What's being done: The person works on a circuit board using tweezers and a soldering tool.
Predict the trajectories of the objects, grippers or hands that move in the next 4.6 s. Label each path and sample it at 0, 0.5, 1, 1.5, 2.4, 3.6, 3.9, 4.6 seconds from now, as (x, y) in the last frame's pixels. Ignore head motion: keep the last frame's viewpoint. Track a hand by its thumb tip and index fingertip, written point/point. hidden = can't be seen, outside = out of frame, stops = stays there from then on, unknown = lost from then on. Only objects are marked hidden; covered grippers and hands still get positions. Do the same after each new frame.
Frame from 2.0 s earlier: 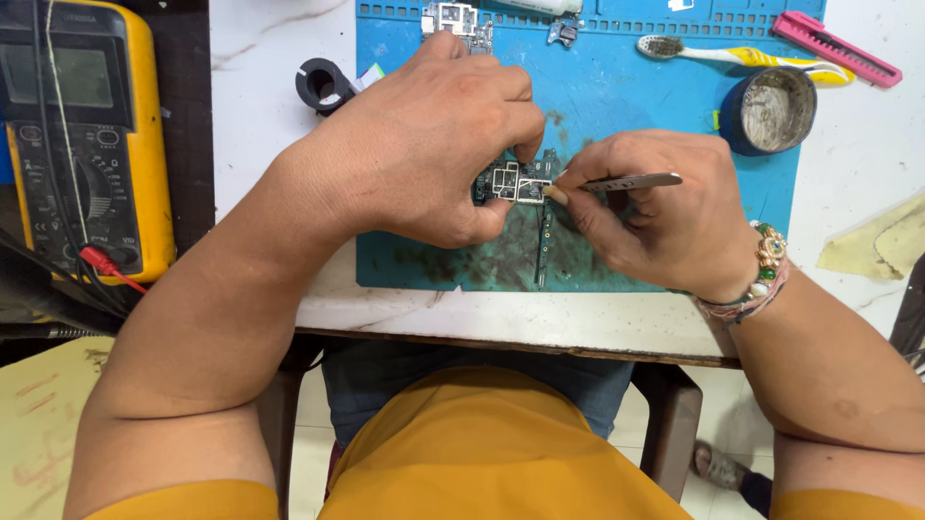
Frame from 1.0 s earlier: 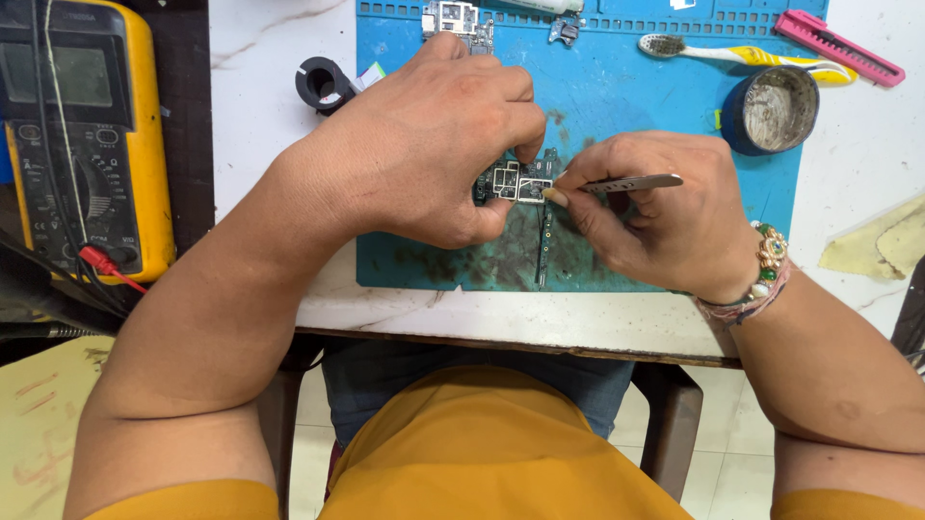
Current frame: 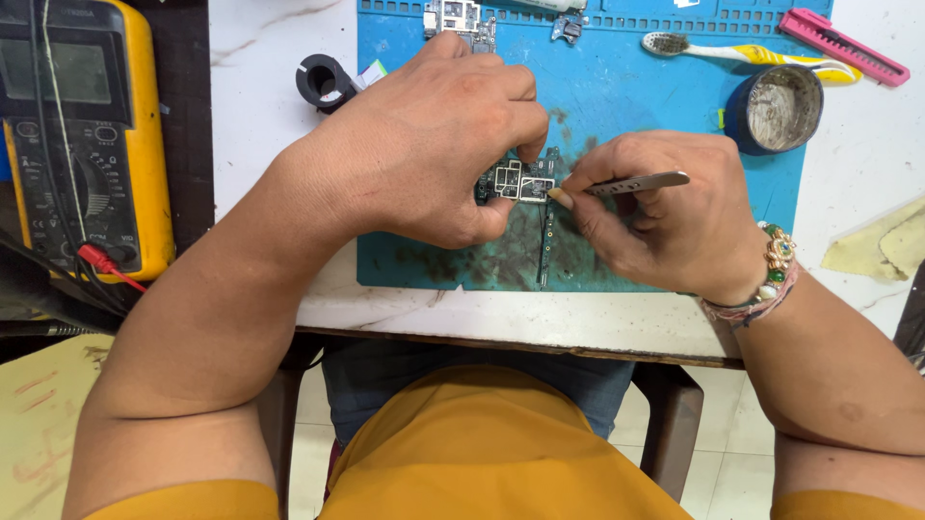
curved metal tweezers: (622, 185) (619, 186) (624, 180) (676, 124) (629, 149) (606, 175) (605, 175) (642, 148)
green circuit board with long narrow arm: (525, 183) (526, 183) (525, 184) (533, 188) (527, 229) (509, 189) (511, 191) (594, 375)
left hand: (496, 204)/(509, 156) (496, 204)/(506, 160) (497, 204)/(507, 157) (540, 190)/(511, 130) (546, 251)/(502, 149) (550, 245)/(506, 159) (551, 246)/(507, 161) (557, 399)/(534, 380)
right hand: (565, 199)/(577, 186) (564, 202)/(576, 189) (571, 193)/(575, 183) (604, 127)/(628, 129) (565, 163)/(582, 155) (558, 179)/(567, 171) (554, 179)/(562, 171) (569, 155)/(591, 146)

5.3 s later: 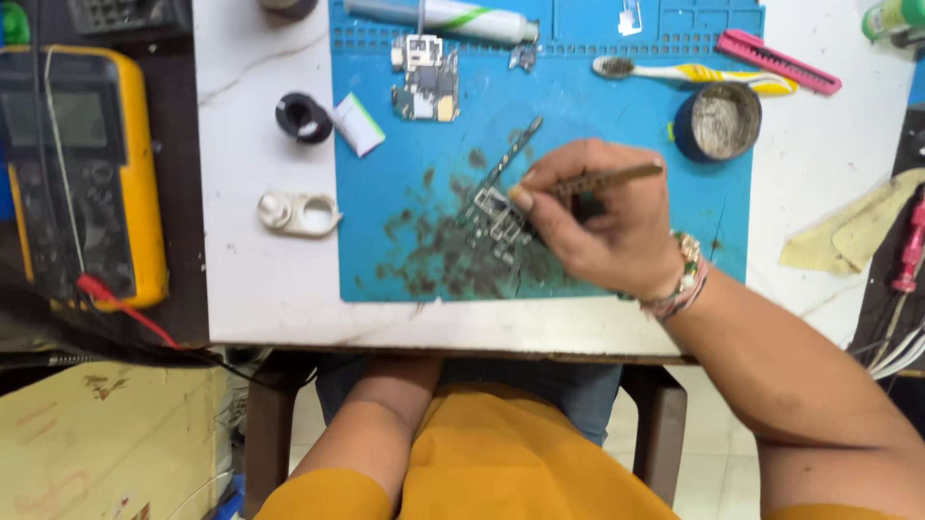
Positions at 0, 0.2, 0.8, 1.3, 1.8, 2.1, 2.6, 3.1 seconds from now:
curved metal tweezers: (590, 181) (560, 265) (572, 76) (574, 117) (616, 114) (600, 135) (609, 118) (589, 146)
green circuit board with long narrow arm: (499, 215) (499, 215) (499, 215) (499, 215) (499, 215) (499, 215) (489, 193) (497, 182)
round dark blue tin: (718, 123) (718, 123) (718, 123) (718, 123) (718, 123) (718, 123) (666, 123) (675, 139)
left hand: (504, 279)/(499, 253) (505, 280)/(497, 253) (518, 311)/(506, 279) (498, 251)/(486, 196) (526, 278)/(498, 157) (523, 293)/(490, 172) (492, 244)/(503, 140) (498, 240)/(515, 135)
right hand: (527, 195)/(540, 188) (515, 257)/(519, 249) (521, 107)/(536, 101) (525, 131)/(539, 129) (563, 126)/(572, 118) (548, 153)/(556, 142) (567, 129)/(573, 128) (543, 168)/(553, 166)

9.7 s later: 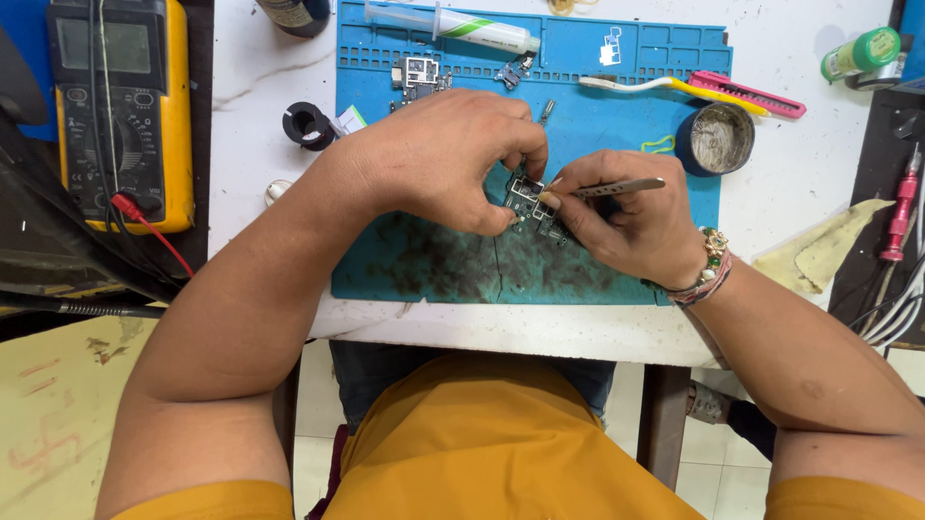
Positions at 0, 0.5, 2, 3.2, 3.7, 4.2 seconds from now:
curved metal tweezers: (601, 189) (601, 190) (607, 198) (611, 197) (608, 203) (618, 199)

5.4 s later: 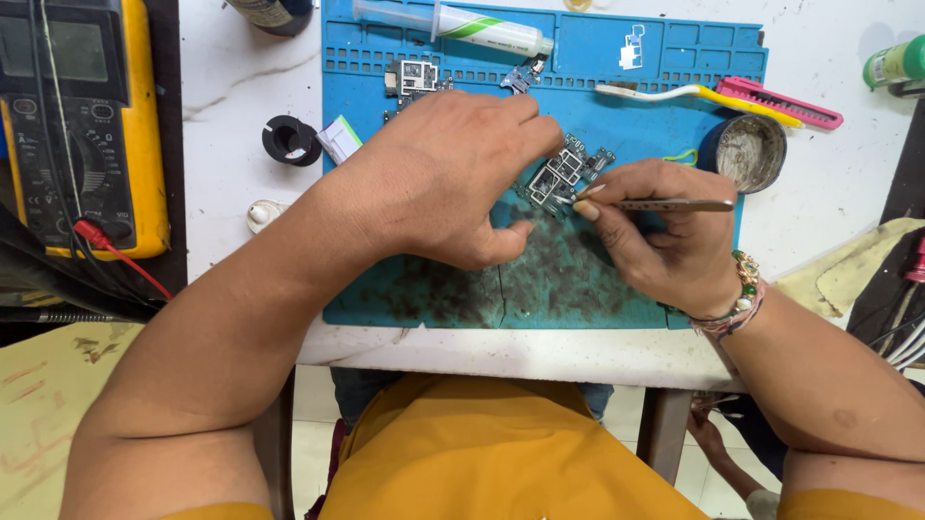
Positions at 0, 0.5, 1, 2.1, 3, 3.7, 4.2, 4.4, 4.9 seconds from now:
curved metal tweezers: (650, 205) (638, 211) (628, 207) (694, 167) (682, 173) (679, 172) (685, 176) (659, 185) (642, 195)
left hand: (518, 230)/(537, 150) (516, 221)/(527, 163) (510, 220)/(526, 167) (559, 163)/(541, 154) (569, 178)/(562, 157) (571, 183)/(556, 163) (553, 209)/(544, 144) (525, 214)/(552, 113) (516, 214)/(538, 128)
right hand: (584, 205)/(600, 196) (578, 209)/(591, 201) (573, 205)/(583, 199) (633, 170)/(652, 161) (624, 180)/(639, 165) (621, 180)/(636, 168) (617, 179)/(636, 164) (594, 185)/(612, 173) (580, 198)/(596, 189)

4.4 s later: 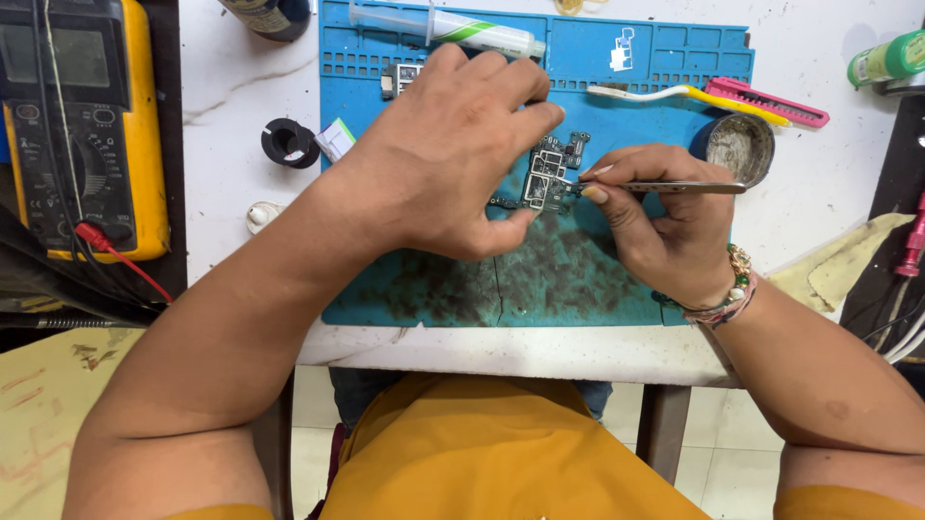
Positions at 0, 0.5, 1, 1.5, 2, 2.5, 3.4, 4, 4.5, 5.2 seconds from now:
curved metal tweezers: (656, 186) (639, 197) (623, 206) (618, 213) (617, 212) (619, 211) stops
left hand: (524, 216)/(550, 116) (515, 216)/(536, 131) stops
right hand: (592, 187)/(610, 175) (578, 200)/(593, 191) (569, 204)/(581, 198) stops

